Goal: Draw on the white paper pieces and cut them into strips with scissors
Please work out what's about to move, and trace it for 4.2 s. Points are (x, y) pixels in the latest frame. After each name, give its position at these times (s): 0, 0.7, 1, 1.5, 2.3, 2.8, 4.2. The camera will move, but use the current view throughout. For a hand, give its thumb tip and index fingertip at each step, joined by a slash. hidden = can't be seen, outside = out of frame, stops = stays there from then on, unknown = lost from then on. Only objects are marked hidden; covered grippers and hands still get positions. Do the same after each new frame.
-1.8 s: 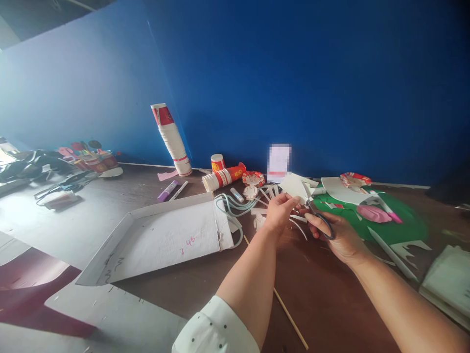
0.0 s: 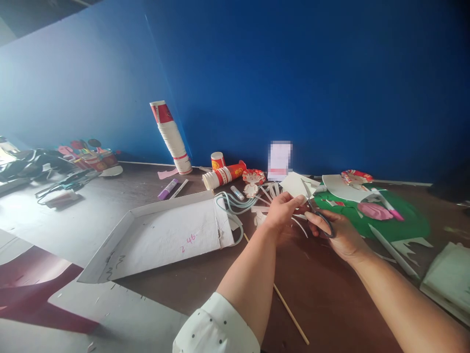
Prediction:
white paper cup piece: (296, 185) (300, 184) (303, 183) (304, 183) stops
right hand: (305, 212)/(314, 229) (306, 212)/(303, 217) (306, 212)/(303, 218) (306, 212)/(302, 217) (307, 212)/(302, 216) (306, 212)/(308, 223) (306, 212)/(311, 227)

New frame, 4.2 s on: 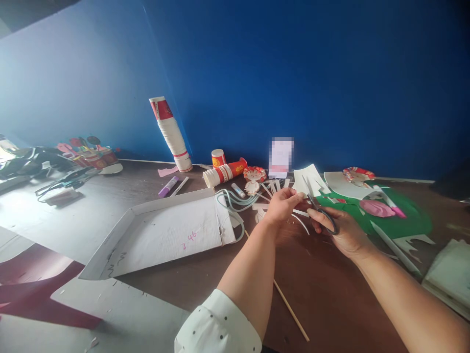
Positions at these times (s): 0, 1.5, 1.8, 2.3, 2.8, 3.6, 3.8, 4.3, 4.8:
black-handled scissors: (318, 209) hidden (315, 209) (309, 210) stops
left hand: (309, 190)/(298, 197) (310, 190)/(297, 196) (308, 190)/(296, 194) (298, 191)/(294, 192) (296, 191)/(295, 192) (285, 185)/(287, 184) (284, 185)/(286, 184) (287, 187)/(291, 187) (289, 189)/(290, 185)

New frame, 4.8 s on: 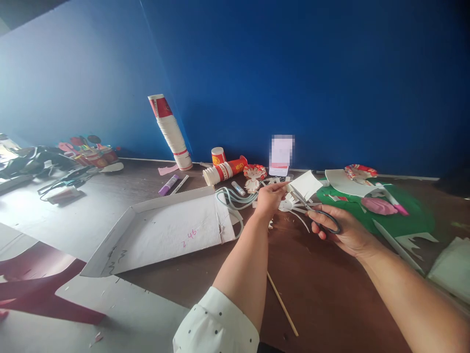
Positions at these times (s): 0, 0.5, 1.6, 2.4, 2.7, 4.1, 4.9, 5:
left hand: (289, 187)/(291, 183) (296, 185)/(289, 192) (299, 189)/(291, 194) (298, 189)/(290, 193) (297, 188)/(290, 193) (298, 189)/(293, 195) (294, 184)/(289, 191) (293, 183)/(288, 190)

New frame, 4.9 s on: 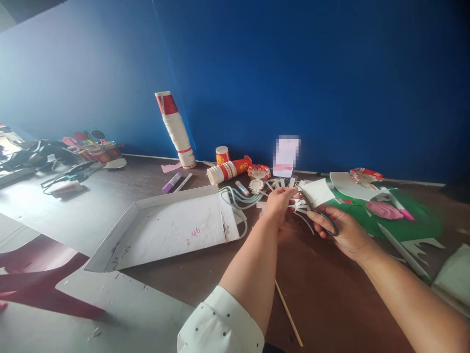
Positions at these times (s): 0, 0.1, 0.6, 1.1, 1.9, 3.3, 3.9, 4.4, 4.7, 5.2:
white paper cup piece: (316, 192) (316, 192) (319, 191) (318, 191) (317, 190) (316, 190) (314, 182) (318, 187) (320, 188) (322, 189)
left hand: (300, 186)/(295, 192) (299, 184)/(294, 191) (304, 189)/(297, 193) (303, 189)/(296, 194) (302, 188)/(296, 192) (302, 189)/(296, 193) (305, 193)/(299, 197) (306, 191)/(299, 195) (310, 193)/(302, 196) (310, 194)/(302, 198)

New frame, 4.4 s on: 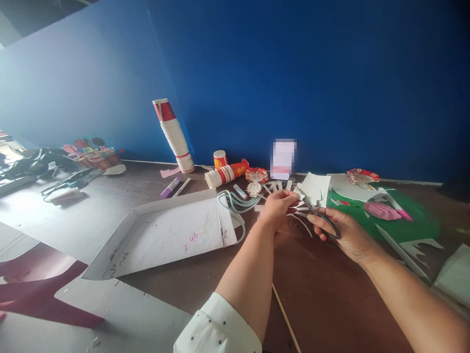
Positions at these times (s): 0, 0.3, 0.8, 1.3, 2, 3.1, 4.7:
left hand: (302, 194)/(295, 197) (306, 195)/(298, 198) (306, 196)/(299, 200) (307, 195)/(298, 200) (307, 194)/(299, 199) (306, 195)/(298, 199) (313, 196)/(304, 201)

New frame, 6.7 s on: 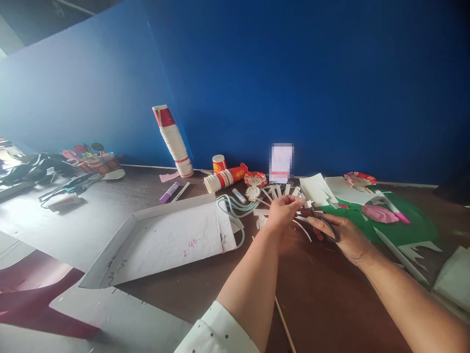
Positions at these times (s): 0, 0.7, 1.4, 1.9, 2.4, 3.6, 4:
white paper cup piece: (316, 190) (313, 188) (313, 187) (311, 187) (306, 188) (304, 189) (302, 189)
right hand: (307, 217)/(304, 223) (311, 216)/(321, 234) (308, 218)/(310, 229) (307, 217)/(304, 221) (307, 218)/(305, 224) (309, 219)/(314, 232) (305, 221)/(300, 216)

